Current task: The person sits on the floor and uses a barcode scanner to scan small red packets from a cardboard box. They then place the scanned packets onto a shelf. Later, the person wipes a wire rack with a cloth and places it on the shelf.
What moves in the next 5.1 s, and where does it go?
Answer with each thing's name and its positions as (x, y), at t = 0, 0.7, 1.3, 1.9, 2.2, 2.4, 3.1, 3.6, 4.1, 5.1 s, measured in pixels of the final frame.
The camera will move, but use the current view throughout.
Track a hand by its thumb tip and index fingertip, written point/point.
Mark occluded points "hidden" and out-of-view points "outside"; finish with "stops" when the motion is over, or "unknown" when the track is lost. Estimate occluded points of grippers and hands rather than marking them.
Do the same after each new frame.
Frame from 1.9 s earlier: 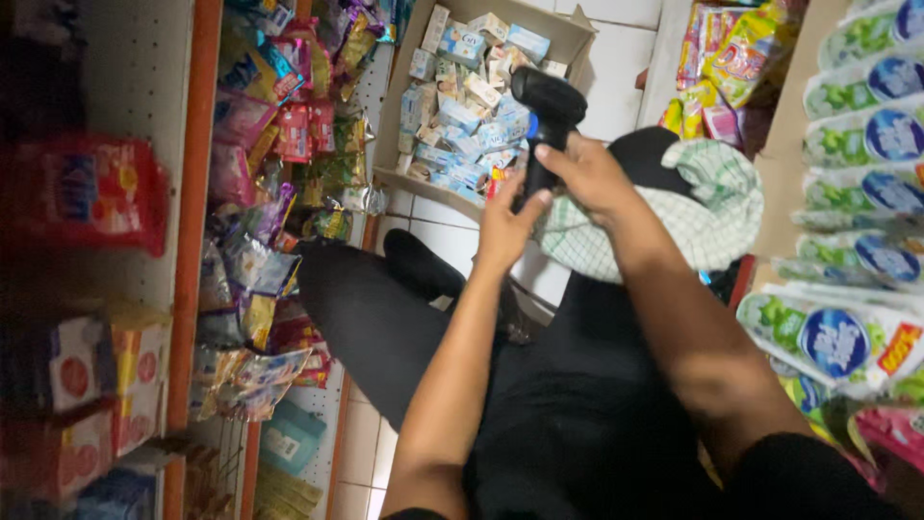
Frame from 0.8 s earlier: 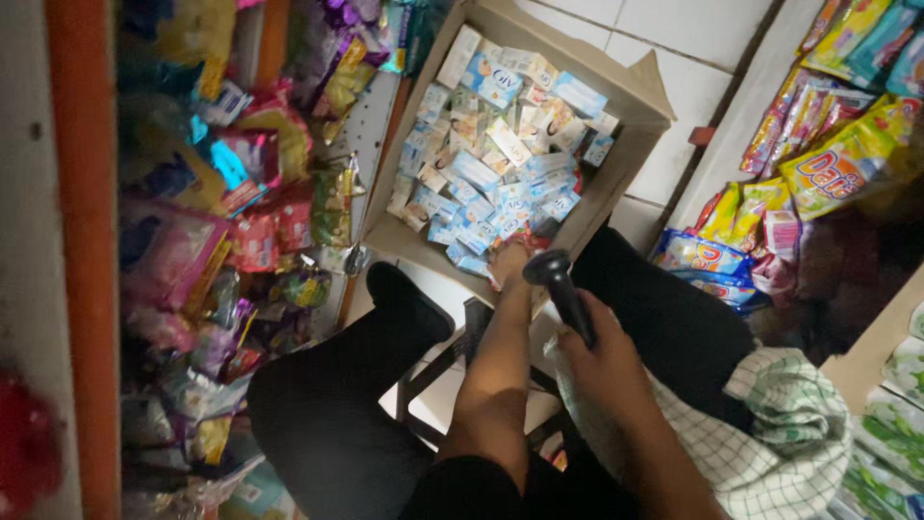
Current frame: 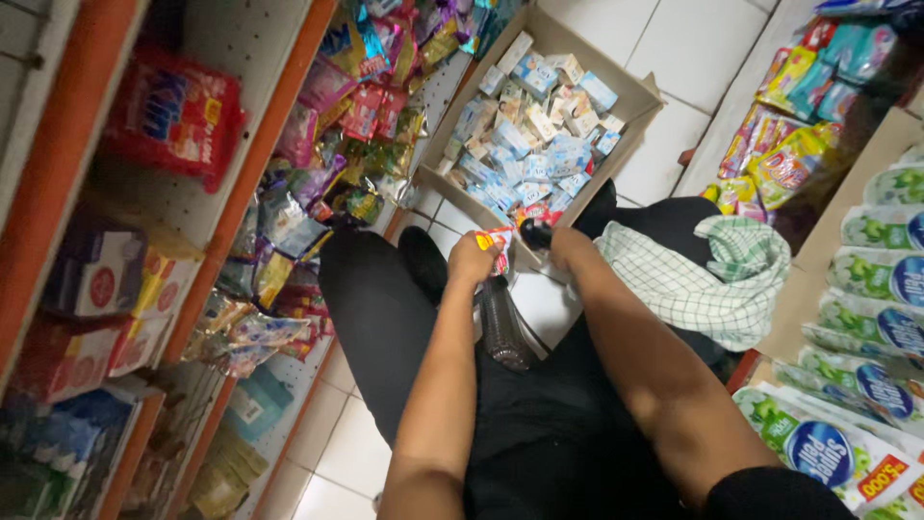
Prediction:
black handheld barcode scanner: (537, 235) (528, 219) (528, 219) (528, 219) (528, 219) (528, 219) (528, 219) (528, 219) (528, 219) (528, 186)
red Jelita packet: (495, 246) (535, 204) (548, 203) stops
white Giv soap box: hidden hidden hidden (418, 198) (288, 361) (248, 430) hidden hidden hidden hidden
left hand: (502, 245)/(484, 242) (530, 204)/(524, 194) (523, 182)/(518, 177) (367, 229)/(403, 197) (234, 393)/(276, 312) (199, 469)/(239, 385) (206, 438)/(221, 400) (318, 298)/(330, 289) (397, 191)/(402, 191) (536, 99)/(525, 76)
right hand: (558, 257)/(557, 248) (565, 149)/(570, 146) (566, 145)/(577, 130) (441, 222)/(445, 162) (315, 384)/(319, 317) (274, 449)/(281, 388) (268, 502)/(246, 470) (349, 328)/(341, 317) (485, 125)/(482, 125) (534, 189)/(543, 168)

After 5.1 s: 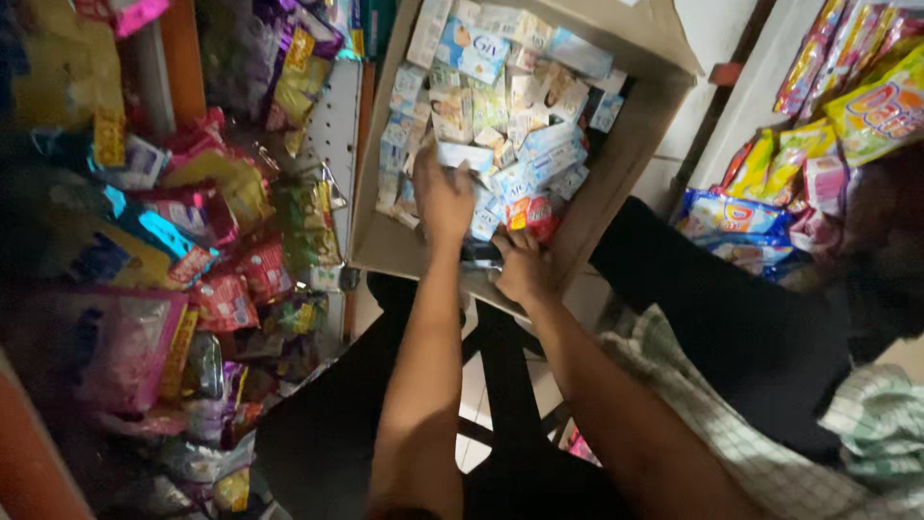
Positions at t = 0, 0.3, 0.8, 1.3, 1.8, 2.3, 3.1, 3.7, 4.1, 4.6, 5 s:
black handheld barcode scanner: (487, 251) (516, 212) (515, 248) (535, 270) stops
green and white checked cloth: (751, 426) (751, 426) (751, 426) (783, 507) outside outside outside outside outside outside outside
red Jelita packet: (531, 215) (509, 264) (506, 252) (531, 374) outside (486, 446) outside (513, 496) (503, 476) (517, 469) (513, 468)
left hand: (461, 174)/(435, 148) (487, 244)/(479, 243) (532, 274)/(522, 274) (498, 377)/(510, 372) outside/(519, 512) (452, 432)/(471, 421) (511, 482)/outside (529, 457)/(543, 435) (485, 453)/(496, 423) (494, 439)/(505, 410) (494, 437)/(507, 404)
right hand: (496, 271)/(499, 237) (511, 225)/(524, 215) (505, 230)/(509, 220) (643, 439)/(650, 416) outside outside/(517, 491) outside outside/(536, 495) outside (799, 475)/(802, 467) (605, 516)/(587, 482)

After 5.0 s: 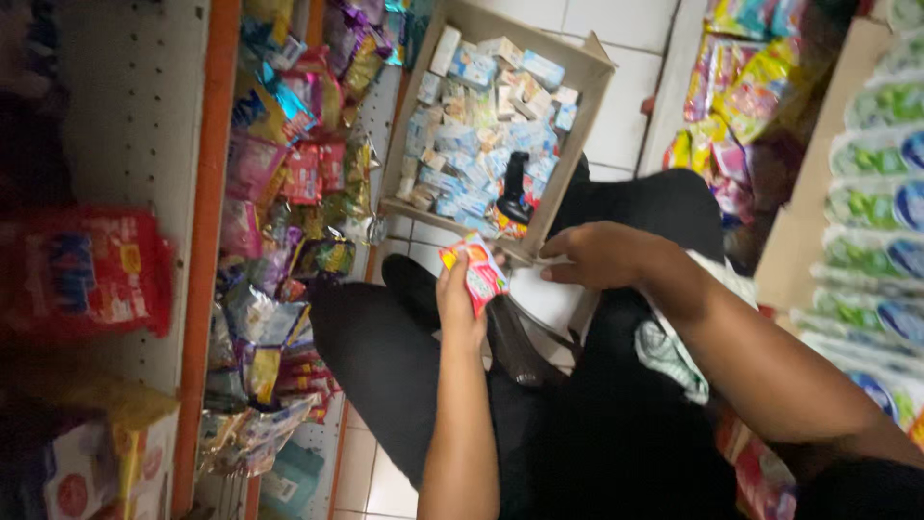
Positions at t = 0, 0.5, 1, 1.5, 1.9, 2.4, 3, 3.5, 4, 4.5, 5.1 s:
black handheld barcode scanner: (514, 188) (513, 182) (504, 197) (518, 294) (482, 307) (497, 235) hidden hidden hidden hidden hidden
red Jelita packet: (475, 272) (475, 258) (478, 250) (437, 303) (439, 305) (417, 279) (445, 278) (327, 468) outside hidden hidden
left hand: (463, 250)/(475, 236) (465, 238)/(475, 227) (460, 239)/(471, 229) (380, 288)/(439, 254) (411, 285)/(449, 255) (377, 278)/(402, 251) (419, 275)/(416, 265) (349, 488)/(329, 464) outside outside unknown
right hand: (539, 265)/(529, 251) (505, 144)/(515, 127) (510, 176)/(514, 174) (540, 336)/(522, 309) (520, 358)/(497, 311) (499, 270)/(500, 263) (485, 234)/(484, 237) (357, 481)/(326, 445) outside unknown

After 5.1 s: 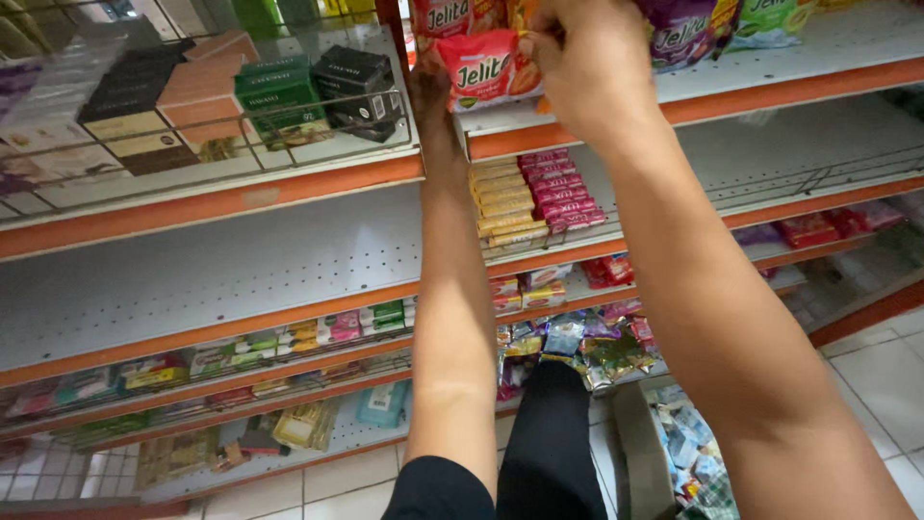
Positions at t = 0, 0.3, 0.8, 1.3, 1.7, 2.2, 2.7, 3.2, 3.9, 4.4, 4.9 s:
red Jelita packet: (488, 69) (445, 68) (433, 43) (444, 38) (442, 28) (469, 27) (473, 19) (475, 8) outside (499, 4) (499, 4)
orange Jelita packet: hidden (594, 56) (594, 56) (594, 56) (594, 56) (594, 56) (594, 56) (594, 56) (594, 56) (583, 50) (566, 55)
left hand: (442, 77)/(431, 60) (429, 77)/(428, 70) (410, 70)/(431, 49) (419, 50)/(428, 31) (419, 56)/(429, 35) (409, 61)/(419, 41) (392, 13)/outside (396, 9)/(400, 6) outside (375, 22)/outside (394, 4)/outside
right hand: (530, 41)/(541, 36) (497, 34)/(497, 32) (442, 50)/(448, 7) (481, 36)/(477, 15) (479, 50)/(473, 16) (459, 84)/(470, 49) (463, 73)/(472, 27) (464, 70)/(467, 44) (486, 49)/(460, 51) (612, 42)/(611, 32) (570, 68)/(591, 4)

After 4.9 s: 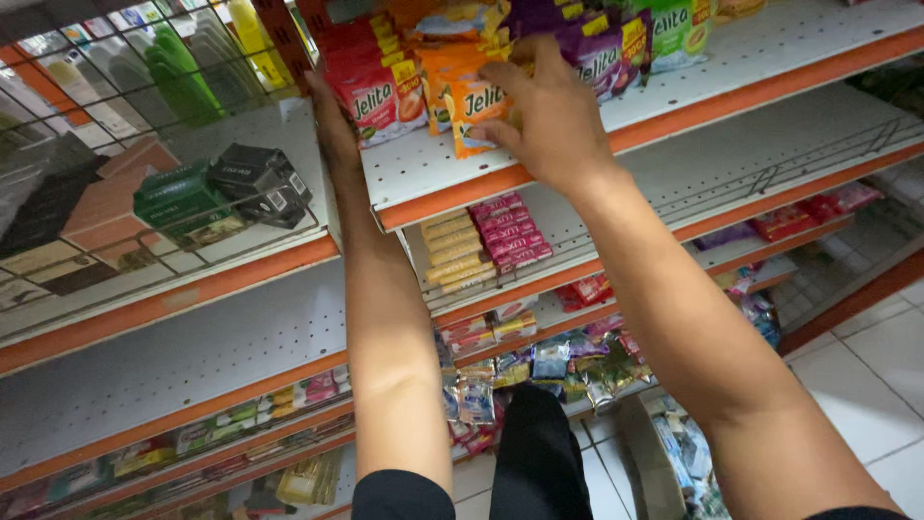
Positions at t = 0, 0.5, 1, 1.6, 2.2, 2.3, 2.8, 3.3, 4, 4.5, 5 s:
red Jelita packet: hidden hidden hidden hidden hidden hidden (732, 475) (707, 459) (718, 450) (728, 486) outside
orange Jelita packet: (488, 107) (484, 108) (462, 116) (473, 96) (586, 118) (586, 118) hidden hidden hidden hidden hidden
left hand: (311, 81)/(327, 54) (310, 77)/(337, 65) (368, 272)/(358, 243) outside (639, 296)/(634, 284) (690, 347)/(685, 342) (725, 483)/(716, 476) (701, 456)/(690, 452) (712, 450)/(703, 449) (732, 459)/(738, 463) (732, 487)/(742, 495)
right hand: (480, 135)/(486, 74) (481, 138)/(485, 75) (476, 136)/(478, 69) (487, 132)/(500, 56) (741, 337)/(740, 327) (769, 420)/(768, 409) outside (774, 484)/(771, 487) (806, 494)/(832, 497) outside (766, 494)/(757, 509)

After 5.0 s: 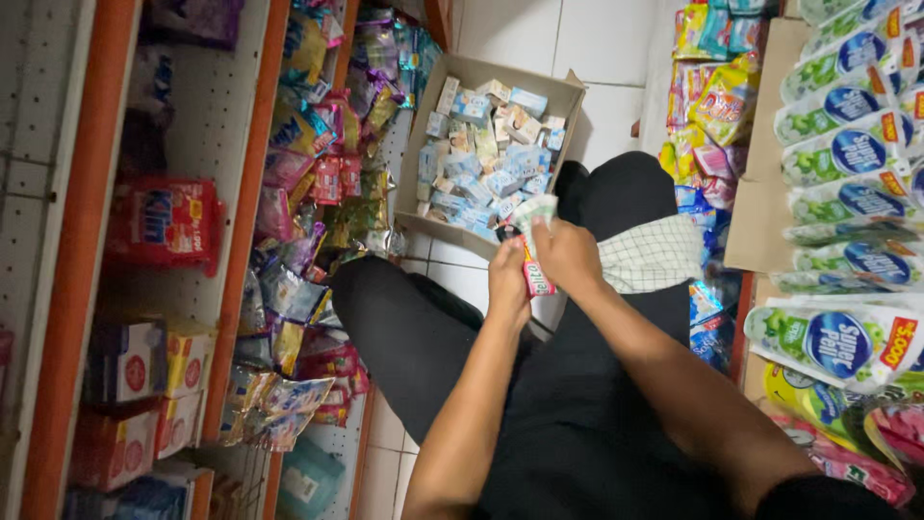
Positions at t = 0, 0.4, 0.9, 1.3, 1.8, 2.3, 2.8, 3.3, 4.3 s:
black handheld barcode scanner: (515, 232) (515, 232) (515, 232) (515, 232) (515, 232) (504, 251) (486, 199) (470, 261) hidden
green and white checked cloth: (628, 253) (624, 255) (639, 246) (619, 258) (640, 269) stops
red Jelita packet: (536, 270) (540, 267) (545, 262) (470, 234) (433, 251) (457, 260) (420, 250) (433, 238) (446, 276)
left hand: (518, 236)/(529, 231) (511, 230)/(531, 212) (540, 245)/(555, 244) (460, 234)/(482, 225) (396, 232)/(435, 219) (415, 248)/(454, 232) (387, 236)/(441, 206) (387, 237)/(421, 209) (426, 260)/(397, 248)
right hand: (538, 215)/(546, 228) (524, 251)/(523, 225) (564, 193)/(555, 213) (510, 287)/(506, 256) (502, 191)/(507, 196) (495, 258)/(504, 249) (518, 242)/(498, 217) (509, 285)/(489, 257) (445, 234)/(438, 244)

